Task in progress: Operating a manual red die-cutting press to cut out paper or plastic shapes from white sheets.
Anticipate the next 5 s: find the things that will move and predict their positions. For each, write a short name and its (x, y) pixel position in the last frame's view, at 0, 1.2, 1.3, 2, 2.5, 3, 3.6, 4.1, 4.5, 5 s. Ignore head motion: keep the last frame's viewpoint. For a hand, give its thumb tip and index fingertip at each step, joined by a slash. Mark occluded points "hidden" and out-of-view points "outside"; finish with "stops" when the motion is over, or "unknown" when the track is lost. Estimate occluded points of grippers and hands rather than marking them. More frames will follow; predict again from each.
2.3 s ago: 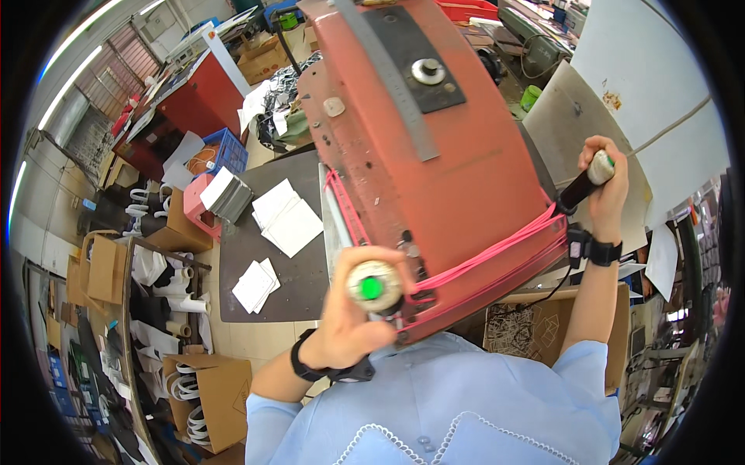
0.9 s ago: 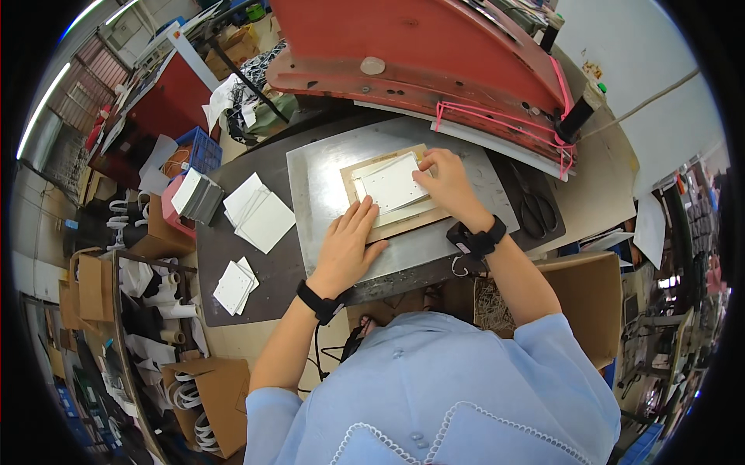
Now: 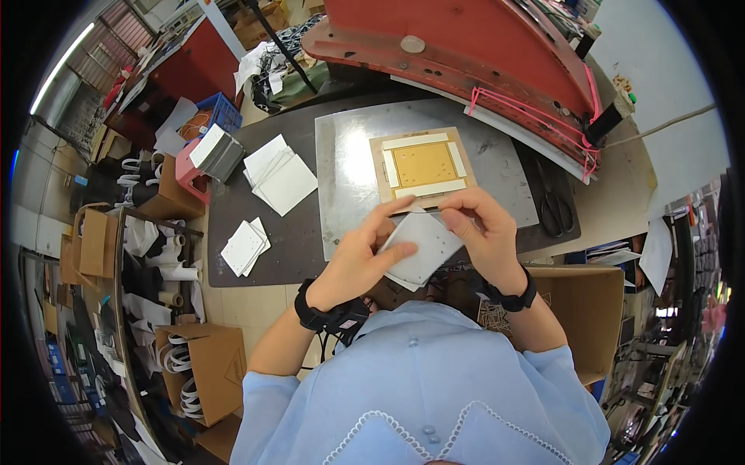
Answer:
white punched card: (419, 246) (240, 249) stops
white card sheet: (287, 184) (292, 182) (291, 179) (400, 232) (429, 164) (425, 164) (426, 164) (424, 165) stops
left hand: (409, 253)/(404, 198) (286, 201)/(269, 182) (282, 197)/(265, 182) (369, 225)/(364, 225) (391, 189)/(391, 170) (394, 187)/(392, 172) (400, 185)/(396, 163) (401, 187)/(396, 159) (400, 187)/(396, 159) (390, 176)/(384, 150)
right hand: (444, 217)/(442, 207) (547, 276)/(550, 264) (532, 265)/(534, 252) (448, 227)/(440, 215) (451, 153)/(454, 161) (444, 154)/(447, 160) (442, 155)/(445, 160) (447, 164)/(452, 151) (447, 175)/(445, 157) (482, 149)/(491, 121)

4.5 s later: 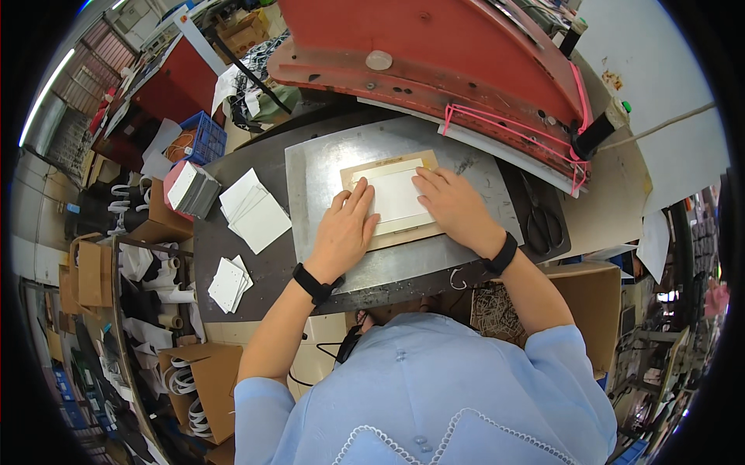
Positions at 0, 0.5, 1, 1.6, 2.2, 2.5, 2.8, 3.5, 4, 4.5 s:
red swing-arm press head: (435, 58) (435, 58) (436, 50) (449, 111) (399, 148) (399, 154) (391, 157) (428, 118) (440, 73) (436, 60)
left hand: (374, 218)/(368, 188) (361, 210)/(353, 182) (349, 281)/(355, 271) (453, 332)/(461, 265) (233, 322)/(270, 254) (241, 321)/(276, 273) (254, 317)/(286, 285) (451, 307)/(457, 239) (379, 249)/(375, 214) (379, 257)/(376, 217)
right hand: (423, 201)/(420, 182) (457, 173)/(466, 141) (582, 114)/(591, 109) (637, 187)/(633, 159) (609, 146)/(588, 126) (599, 161)/(579, 147) (591, 163)/(570, 160) (642, 138)/(632, 121) (592, 157)/(613, 136) (428, 193)/(434, 190)

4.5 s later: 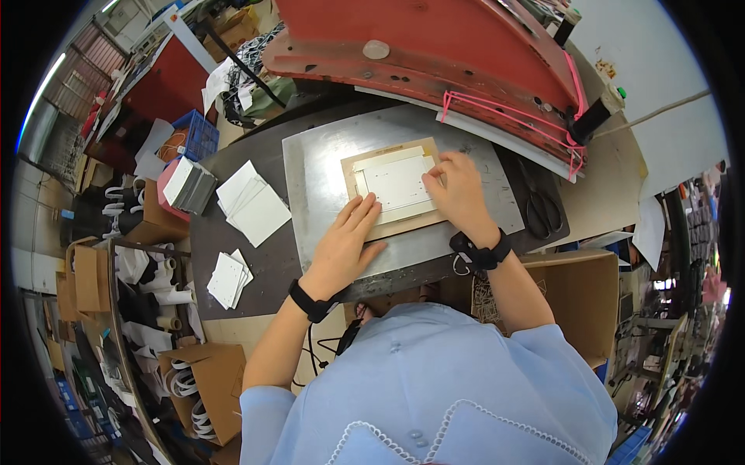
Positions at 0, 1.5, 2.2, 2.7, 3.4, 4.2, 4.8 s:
wooden cutting die board: (396, 188) (396, 188) (396, 188) (396, 188) (399, 187) (349, 296) (345, 291)
white card sheet: (398, 184) (372, 254) (325, 253) (226, 278) stops
thin white offcut frame: hidden hidden (378, 313) (547, 298) hidden hidden hidden
left hand: (381, 245)/(377, 205) (366, 261)/(354, 232) (324, 286)/(307, 240) (215, 279)/(198, 261) (364, 226)/(348, 204) (312, 338)/(302, 322) (310, 334)/(297, 316)
right hand: (428, 180)/(433, 177) (413, 250)/(412, 243) (401, 317)/(396, 316) (568, 291)/(571, 288) (444, 185)/(449, 173) (405, 309)/(401, 275) (412, 313)/(412, 273)

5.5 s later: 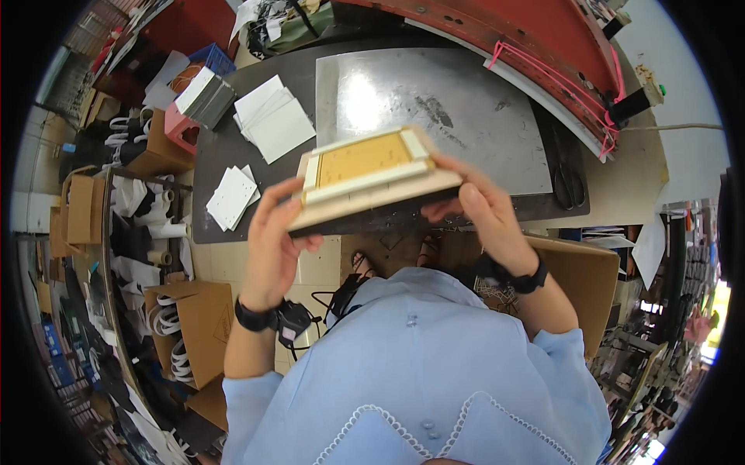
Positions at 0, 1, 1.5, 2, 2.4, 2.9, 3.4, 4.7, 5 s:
wooden cutting die board: (367, 177) (429, 121) (424, 106) (432, 176) (418, 142) (414, 141) (414, 141) (415, 147) (414, 147)
left hand: (292, 201)/(302, 183) (359, 120)/(364, 113) (341, 98)/(351, 93) (345, 135)/(349, 154) (341, 95)/(343, 121) (344, 105)/(348, 118) unknown
right hand: (460, 186)/(438, 151) (484, 149)/(488, 125) (487, 139)/(491, 115) (503, 178)/(510, 152) (483, 129)/(486, 104) (455, 146)/(488, 93) (460, 151)/(494, 96) (452, 147)/(453, 144) (446, 180)/(447, 174)

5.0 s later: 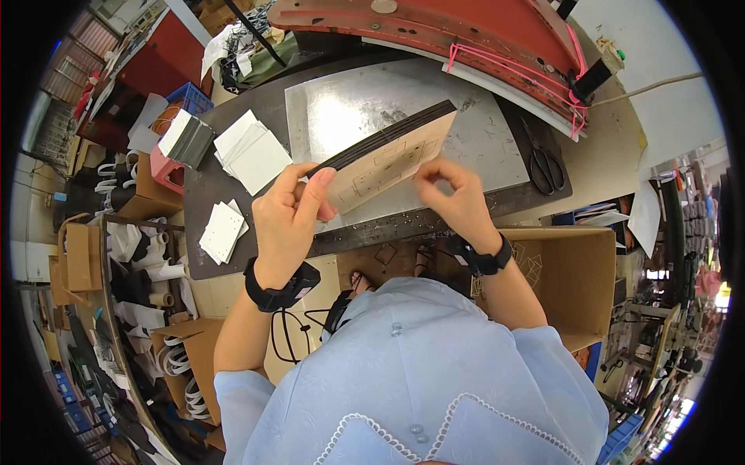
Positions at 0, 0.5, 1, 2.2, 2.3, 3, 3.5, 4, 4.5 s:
wooden cutting die board: (380, 160) (376, 158) (377, 158) (366, 226) (361, 222) (359, 191) (364, 161) (373, 152) (372, 154)
left hand: (325, 173)/(325, 174) (322, 172)/(322, 174) (326, 176)/(325, 177) (328, 279)/(320, 279) (322, 278)/(314, 278) (302, 259)/(298, 248) (300, 191)/(287, 177) (344, 150)/(332, 120) (344, 155)/(323, 144)
right hand: (419, 186)/(419, 180) (422, 151)/(420, 148) (420, 153)/(417, 146) (431, 247)/(427, 242) (428, 249)/(425, 245) (436, 218)/(428, 209) (448, 118)/(424, 127) (434, 105)/(414, 114) (485, 70)/(476, 73)

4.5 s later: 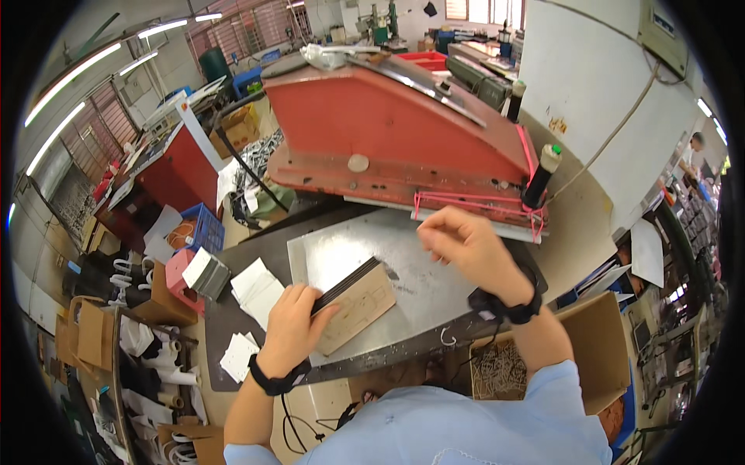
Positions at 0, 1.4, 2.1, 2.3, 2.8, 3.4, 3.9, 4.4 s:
wooden cutting die board: (353, 307) (339, 346) (358, 370) stops
left hand: (332, 309)/(316, 302) (298, 344)/(307, 352) (325, 363)/(326, 370) stops
right hand: (424, 233)/(421, 234) (437, 92)/(426, 74) (379, 348)/(377, 342) (381, 351)/(379, 346) (383, 349)/(381, 349) (385, 348)/(383, 347) (386, 348)/(383, 347) (383, 356)/(380, 350)

